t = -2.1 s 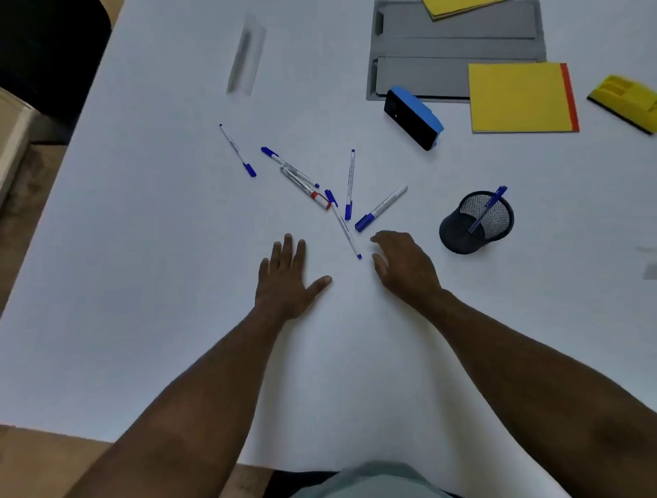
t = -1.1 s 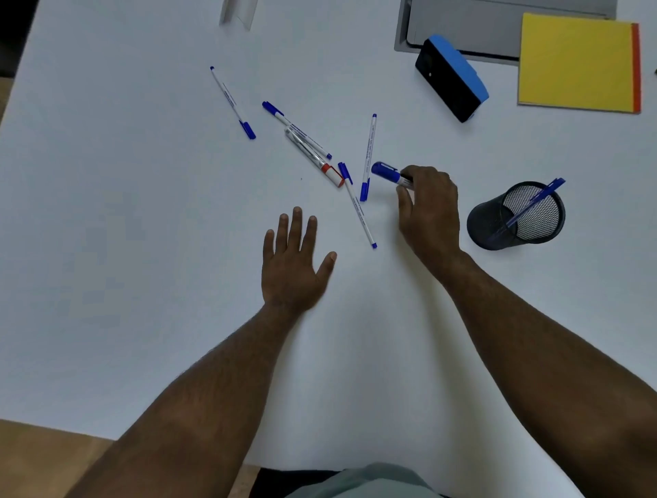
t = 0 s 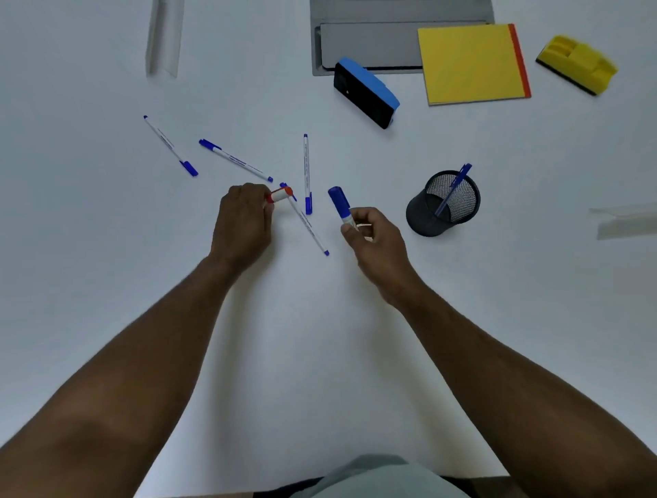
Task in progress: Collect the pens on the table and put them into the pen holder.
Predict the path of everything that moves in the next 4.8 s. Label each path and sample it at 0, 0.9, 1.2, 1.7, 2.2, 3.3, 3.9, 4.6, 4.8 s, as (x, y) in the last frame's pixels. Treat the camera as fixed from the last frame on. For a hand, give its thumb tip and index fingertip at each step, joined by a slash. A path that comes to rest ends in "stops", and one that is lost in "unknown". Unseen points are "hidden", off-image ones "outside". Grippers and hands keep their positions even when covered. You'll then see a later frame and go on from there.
blue-capped marker: (349, 221) (455, 197) (445, 188) stops
red and white marker: (269, 199) (348, 247) (364, 244) (431, 206) (491, 183) (455, 187) stops
white pen with blue cap: (307, 174) (307, 174) (307, 174) (307, 174) (307, 174) (307, 174) (307, 174) (314, 174) (333, 178)
left hand: (267, 202)/(266, 199) (346, 236)/(343, 228) (366, 234)/(362, 225) (397, 230)/(379, 207) (318, 287)/(286, 235) (314, 284)/(284, 236) (306, 274)/(281, 236) stops
right hand: (346, 219)/(349, 212) (474, 187)/(476, 168) (469, 191)/(468, 187) (442, 188)/(443, 181) (495, 163)/(510, 134) (383, 203)/(388, 185) (337, 255)/(344, 230) (324, 181)/(317, 178) (339, 172)/(331, 172)

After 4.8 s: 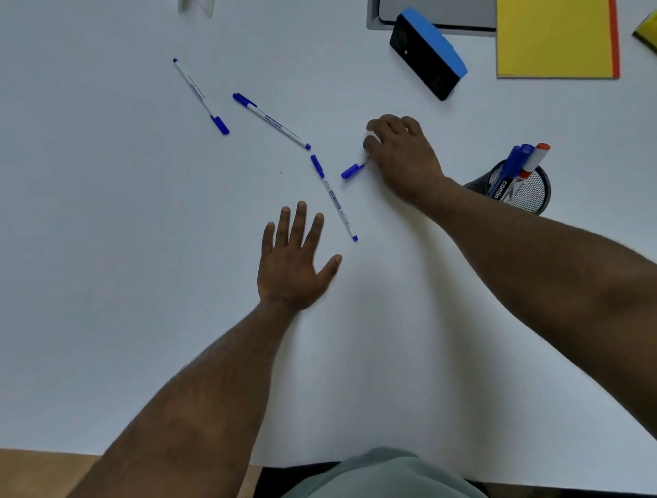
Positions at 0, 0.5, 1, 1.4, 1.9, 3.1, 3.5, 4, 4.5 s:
white pen with blue cap: (380, 153) (350, 195) (362, 213) (417, 257) (618, 167) (530, 168) stops
white pen with blue cap: (335, 198) (330, 201) (335, 218) (380, 251) (393, 254) (439, 257) (604, 171) (527, 183) (514, 177)
left hand: (334, 254)/(314, 212) (333, 254)/(305, 212) (317, 217)/(318, 216) (365, 226)/(372, 231) (385, 228)/(386, 235) (440, 237)/(445, 233) (368, 265)/(347, 224) (331, 292)/(312, 236) (322, 287)/(299, 238)
right hand: (388, 146)/(378, 146) (331, 200)/(345, 203) (343, 229)/(352, 238) (396, 251)/(397, 262) (634, 152)/(617, 151) (449, 226)/(447, 222) (654, 151)/(650, 152) (537, 167)/(549, 167) (413, 272)/(427, 256)

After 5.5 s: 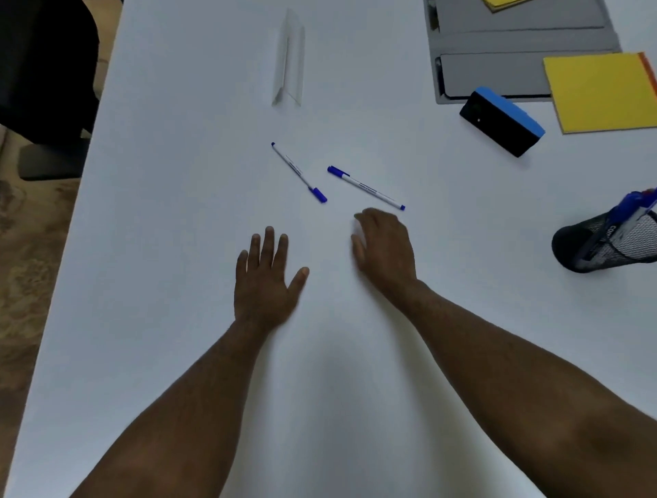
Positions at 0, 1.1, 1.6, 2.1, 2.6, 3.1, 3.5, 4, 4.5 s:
white pen with blue cap: (366, 188) (394, 246) (536, 293) outside outside hidden hidden hidden hidden
white pen with blue cap: (299, 173) (297, 176) (358, 277) (494, 338) (563, 362) (575, 345) outside outside (652, 220)
left hand: (301, 270)/(280, 237) (289, 184)/(292, 183) (356, 264)/(360, 270) (498, 319)/(510, 325) (564, 339)/(570, 342) (583, 321)/(584, 322) outside (640, 303)/(628, 255) (625, 302)/(624, 251)
right hand: (360, 238)/(363, 218) (400, 253)/(393, 252) (537, 291)/(532, 291) outside outside outside outside outside (654, 218)/outside

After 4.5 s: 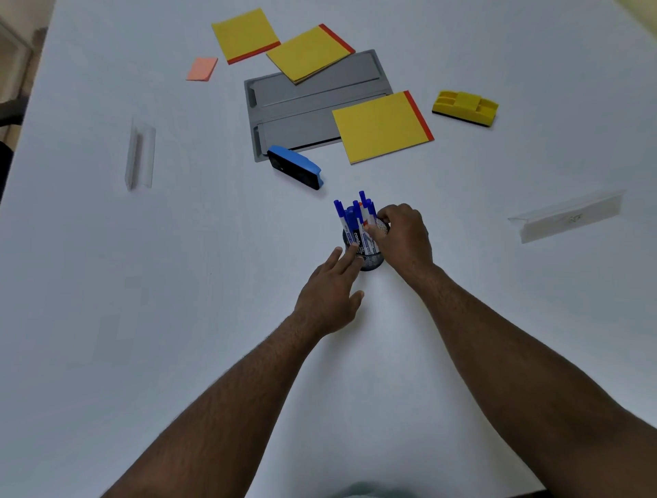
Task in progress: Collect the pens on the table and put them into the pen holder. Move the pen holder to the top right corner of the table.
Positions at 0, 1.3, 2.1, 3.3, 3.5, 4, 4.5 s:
blue-capped marker: (355, 230) (363, 269) (565, 319) outside outside outside outside
red and white marker: (366, 226) (376, 267) (585, 324) outside outside outside outside
black mesh pen holder: (366, 244) (373, 283) (559, 340) outside outside outside outside
left hand: (363, 289)/(360, 250) (325, 348)/(311, 311) (445, 322)/(437, 283) (497, 197)/(490, 175) stops
right hand: (366, 222)/(383, 211) (350, 298)/(393, 257) (530, 341)/(610, 326) outside outside outside outside

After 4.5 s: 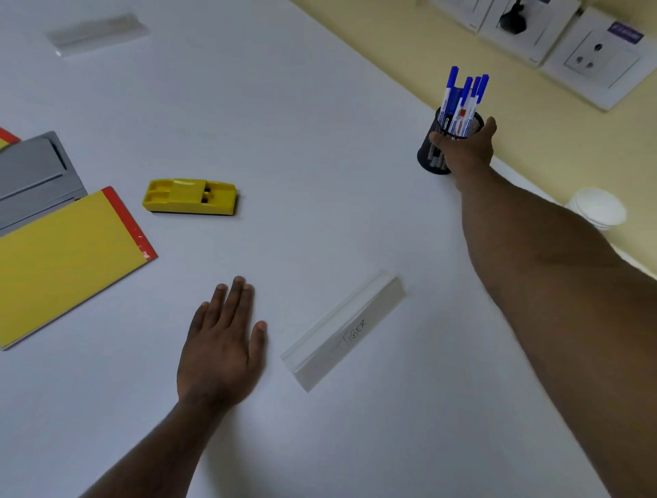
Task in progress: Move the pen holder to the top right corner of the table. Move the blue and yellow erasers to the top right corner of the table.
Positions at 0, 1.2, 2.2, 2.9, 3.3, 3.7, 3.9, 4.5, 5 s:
blue whiteboard eraser: outside outside outside outside (50, 394) (174, 365) (175, 364) stops
yellow whiteboard eraser: (191, 196) (191, 196) (191, 196) (191, 196) (191, 196) (191, 196) (191, 196) (194, 195) (110, 243)
left hand: (258, 325)/(244, 285) outside/(118, 488) outside outside outside outside (93, 354)/(79, 300) (178, 219)/(182, 177) (118, 269)/(77, 242)
right hand: (429, 132)/(487, 118) outside/(150, 485) outside outside (65, 424)/(78, 378) (172, 401)/(183, 370) (172, 397)/(186, 366) (171, 392)/(188, 365) (178, 394)/(191, 359)

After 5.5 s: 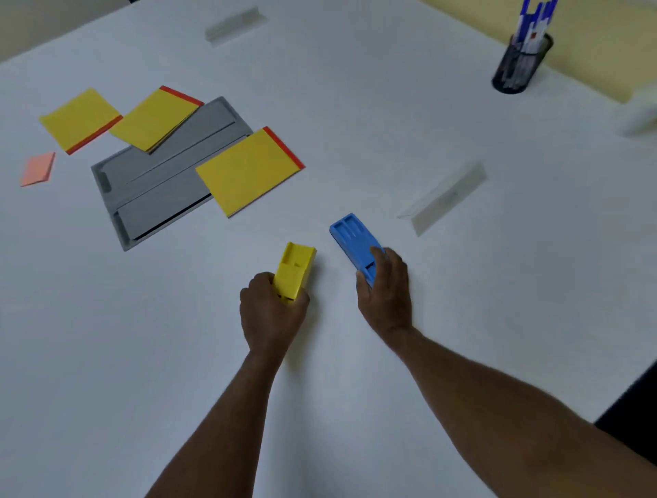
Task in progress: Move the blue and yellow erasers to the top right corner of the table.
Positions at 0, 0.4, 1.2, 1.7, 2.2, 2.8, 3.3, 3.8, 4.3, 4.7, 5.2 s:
blue whiteboard eraser: (360, 249) (485, 301) (527, 285) (533, 280) (552, 210) (569, 113) (560, 102) (563, 90) (570, 84) stops
yellow whiteboard eraser: (292, 278) (409, 292) (463, 287) (473, 286) (473, 286) (473, 286) (473, 286) (473, 286) (473, 286) (473, 286) (465, 289)
left hand: (308, 296)/(287, 292) (421, 312)/(396, 298) (495, 293)/(449, 261) (408, 264)/(400, 265) (374, 224)/(363, 205) (379, 197)/(364, 179) (381, 194)/(364, 177) (378, 196)/(363, 178) stops
right hand: (369, 280)/(383, 255) (474, 329)/(495, 308) (509, 311)/(538, 288) (503, 286)/(518, 276) (532, 211)/(575, 190) (559, 112)/(587, 99) (560, 107)/(575, 87) (547, 107)/(562, 90) (545, 94)/(572, 77) (501, 181)/(514, 185) (446, 286)/(493, 265)

